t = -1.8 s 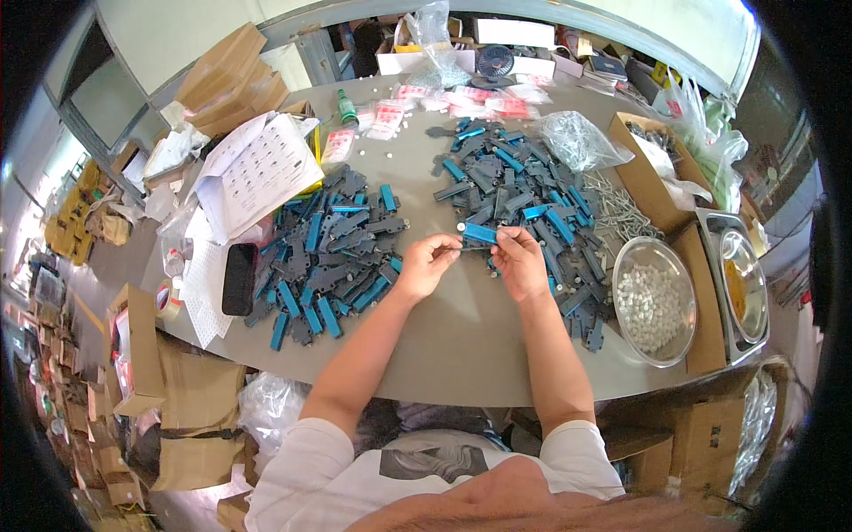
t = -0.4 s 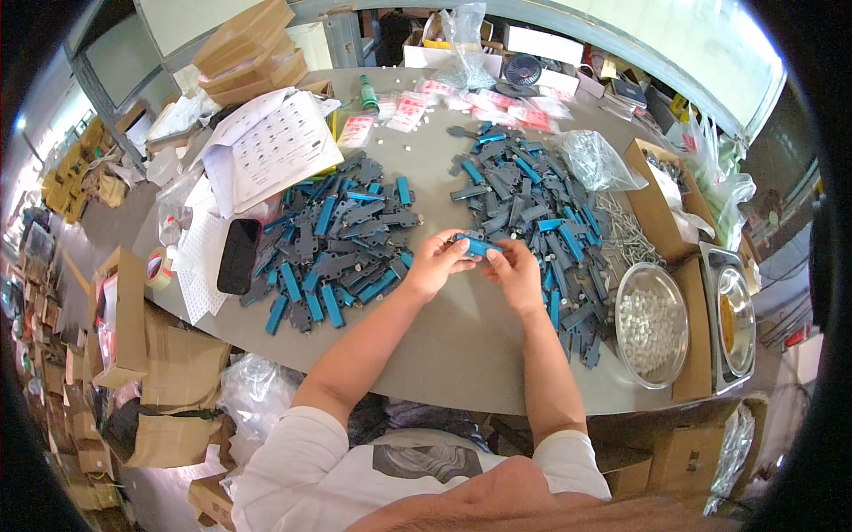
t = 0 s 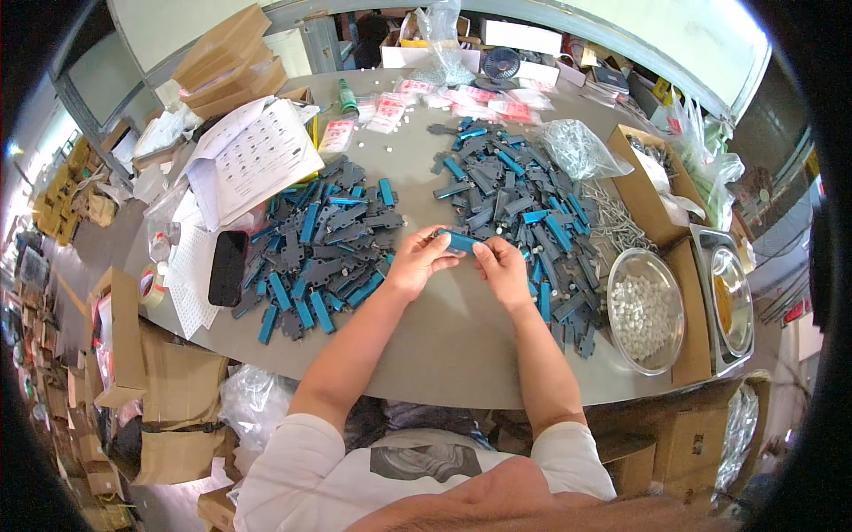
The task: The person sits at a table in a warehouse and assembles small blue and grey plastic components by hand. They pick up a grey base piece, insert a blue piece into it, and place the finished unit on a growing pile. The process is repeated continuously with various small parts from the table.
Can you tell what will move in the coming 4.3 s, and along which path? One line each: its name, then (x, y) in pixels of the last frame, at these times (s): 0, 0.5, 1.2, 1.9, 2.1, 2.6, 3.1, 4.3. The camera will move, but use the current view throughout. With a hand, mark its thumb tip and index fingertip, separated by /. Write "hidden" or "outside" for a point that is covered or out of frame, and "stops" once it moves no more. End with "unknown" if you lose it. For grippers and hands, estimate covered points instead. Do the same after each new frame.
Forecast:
blue and grey plastic component: (459, 242) (310, 232) hidden hidden hidden hidden hidden hidden
grey plastic piece with blue edge: hidden hidden (470, 244) (453, 258) (459, 261) (463, 254) (466, 260) hidden
grey plastic piece with blue edge: hidden (519, 238) (520, 240) (466, 252) (465, 256) (469, 252) (471, 258) hidden
left hand: (445, 236)/(450, 228) (381, 222)/(378, 199) (450, 240)/(451, 233) (445, 255)/(457, 247) (447, 254)/(455, 247) (444, 252)/(446, 242) (445, 258)/(454, 252) (299, 280)/(286, 255)
right hand: (476, 246)/(481, 258) (516, 253)/(533, 232) (523, 249)/(529, 248) (463, 271)/(457, 250) (465, 272)/(460, 250) (482, 249)/(484, 262) (494, 249)/(498, 276) (457, 357)/(462, 347)

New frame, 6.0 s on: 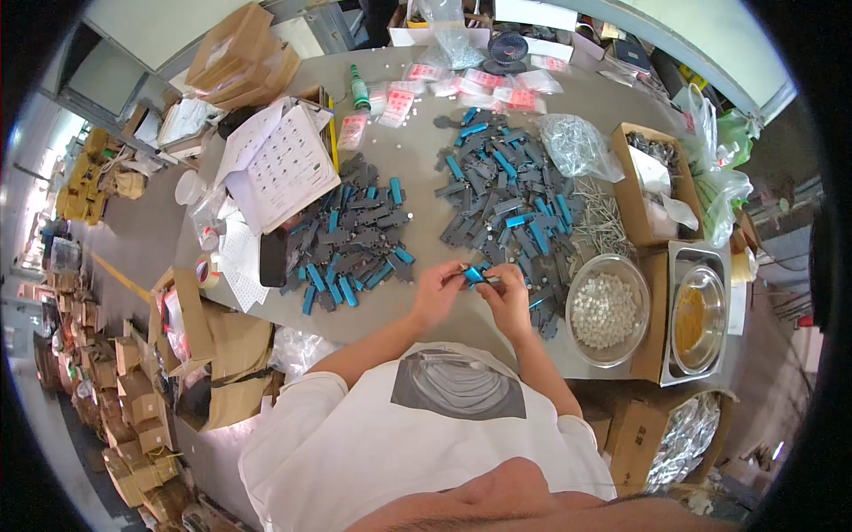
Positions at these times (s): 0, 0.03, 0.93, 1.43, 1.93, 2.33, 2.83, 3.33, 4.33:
blue and grey plastic component: (475, 275) (473, 277) (429, 311) (328, 222) hidden hidden hidden hidden hidden
grey plastic piece with blue edge: hidden hidden hidden (455, 233) (460, 229) (450, 247) (433, 287) stops
grey plastic piece with blue edge: hidden hidden (467, 274) (477, 279) (467, 278) (470, 273) (455, 282) (438, 287) (440, 290)
left hand: (462, 277)/(469, 265) (460, 278)/(467, 266) (415, 297)/(420, 294) (342, 224)/(335, 218) (457, 239)/(456, 221) (451, 257)/(451, 248) (425, 268)/(444, 276) (424, 274)/(450, 283) (427, 289)/(438, 279)
right hand: (482, 288)/(486, 275) (481, 290)/(485, 278) (434, 326)/(440, 332) (480, 281)/(472, 271) (466, 253)/(461, 246) (474, 260)/(473, 259) (451, 289)/(450, 271) (440, 304)/(440, 278) (436, 297)/(444, 302)

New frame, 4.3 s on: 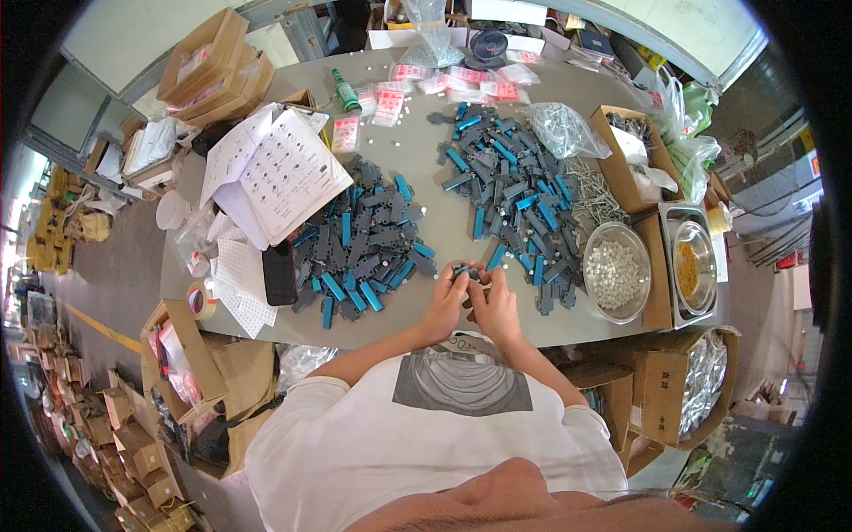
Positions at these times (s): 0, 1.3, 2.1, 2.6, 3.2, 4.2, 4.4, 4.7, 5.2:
grey plastic piece with blue edge: (443, 153) (442, 146) (444, 199) (475, 270) (459, 271) hidden hidden hidden hidden
blue and grey plastic component: (495, 257) (472, 249) (495, 259) (482, 272) (461, 276) hidden hidden hidden hidden
blue and grey plastic component: hidden hidden hidden (475, 292) (475, 292) (501, 262) (494, 278) (496, 276) (484, 281)
dark grey plastic piece: hidden hidden hidden hidden hidden (528, 300) (521, 302) (525, 285) (515, 283)
left hand: (463, 276)/(470, 265) (443, 170)/(439, 158) (441, 218)/(443, 194) (467, 282)/(476, 259) (449, 262)/(456, 262) (495, 279)/(502, 275) (485, 282)/(493, 278) (487, 278)/(496, 268) (490, 285)/(494, 269)
right hand: (473, 281)/(480, 287) (479, 264)/(479, 251) (496, 261)/(495, 252) (477, 280)/(483, 273) (464, 293)/(471, 299) (527, 307)/(532, 297) (521, 305)/(521, 298) (526, 293)/(525, 287) (517, 298)/(521, 285)

